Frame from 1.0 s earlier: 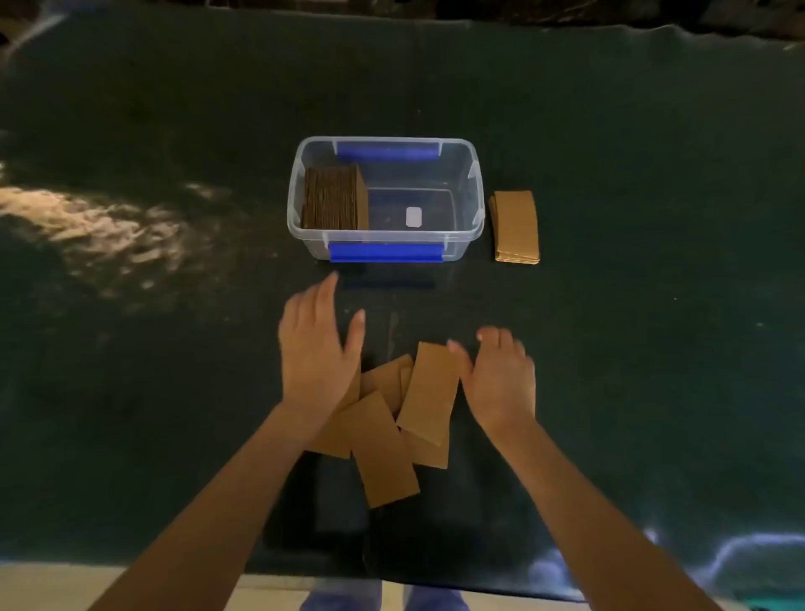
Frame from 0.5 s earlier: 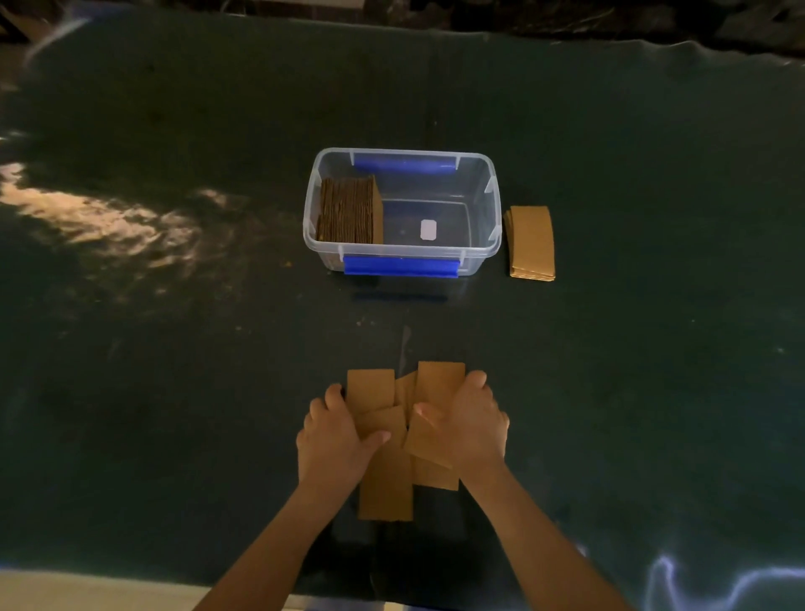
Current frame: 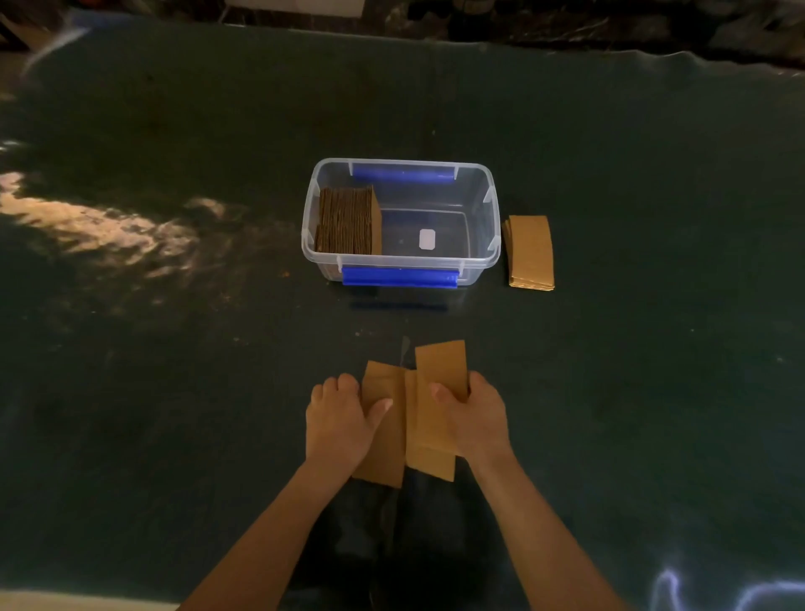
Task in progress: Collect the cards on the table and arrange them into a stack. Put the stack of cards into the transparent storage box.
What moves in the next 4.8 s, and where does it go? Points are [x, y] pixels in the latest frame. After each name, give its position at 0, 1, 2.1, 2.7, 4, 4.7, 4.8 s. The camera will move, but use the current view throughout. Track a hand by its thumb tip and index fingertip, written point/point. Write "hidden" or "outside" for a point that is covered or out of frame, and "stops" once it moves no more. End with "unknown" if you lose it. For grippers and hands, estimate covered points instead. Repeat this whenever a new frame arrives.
brown cardboard cards: [409, 413] [442, 428] [545, 233] [572, 250] [388, 325] [384, 318] [385, 319]
small stack of brown cardboard cards: [530, 252] [530, 252] [530, 252] [552, 271] hidden hidden hidden
left hand: [387, 395]/[358, 391] [428, 430]/[419, 371] [550, 273]/[495, 245] [570, 298]/[515, 259] [376, 348]/[343, 290] [360, 341]/[351, 298] [360, 342]/[354, 304]
right hand: [431, 383]/[443, 389] [447, 412]/[448, 399] [526, 222]/[517, 204] [574, 245]/[568, 226] [413, 350]/[434, 298] [419, 343]/[423, 300] [423, 342]/[423, 305]

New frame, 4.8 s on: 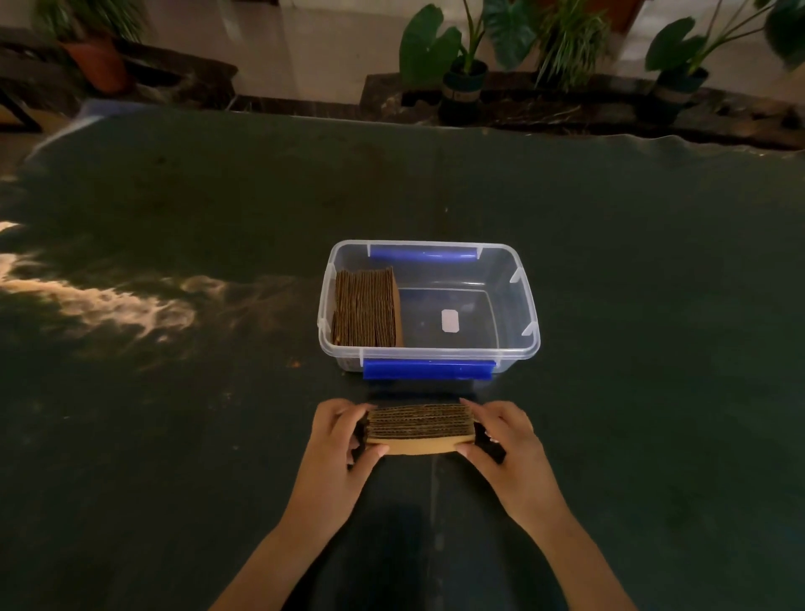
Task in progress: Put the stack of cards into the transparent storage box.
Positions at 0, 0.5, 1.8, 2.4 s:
brown cardboard cards: [420, 427] [446, 420] [487, 308] [502, 310]
left hand: [386, 450]/[378, 404] [420, 440]/[422, 378] [513, 332]/[481, 333] [530, 340]/[487, 328]
right hand: [459, 447]/[457, 402] [494, 428]/[474, 393] [500, 277]/[476, 277] [525, 262]/[488, 251]

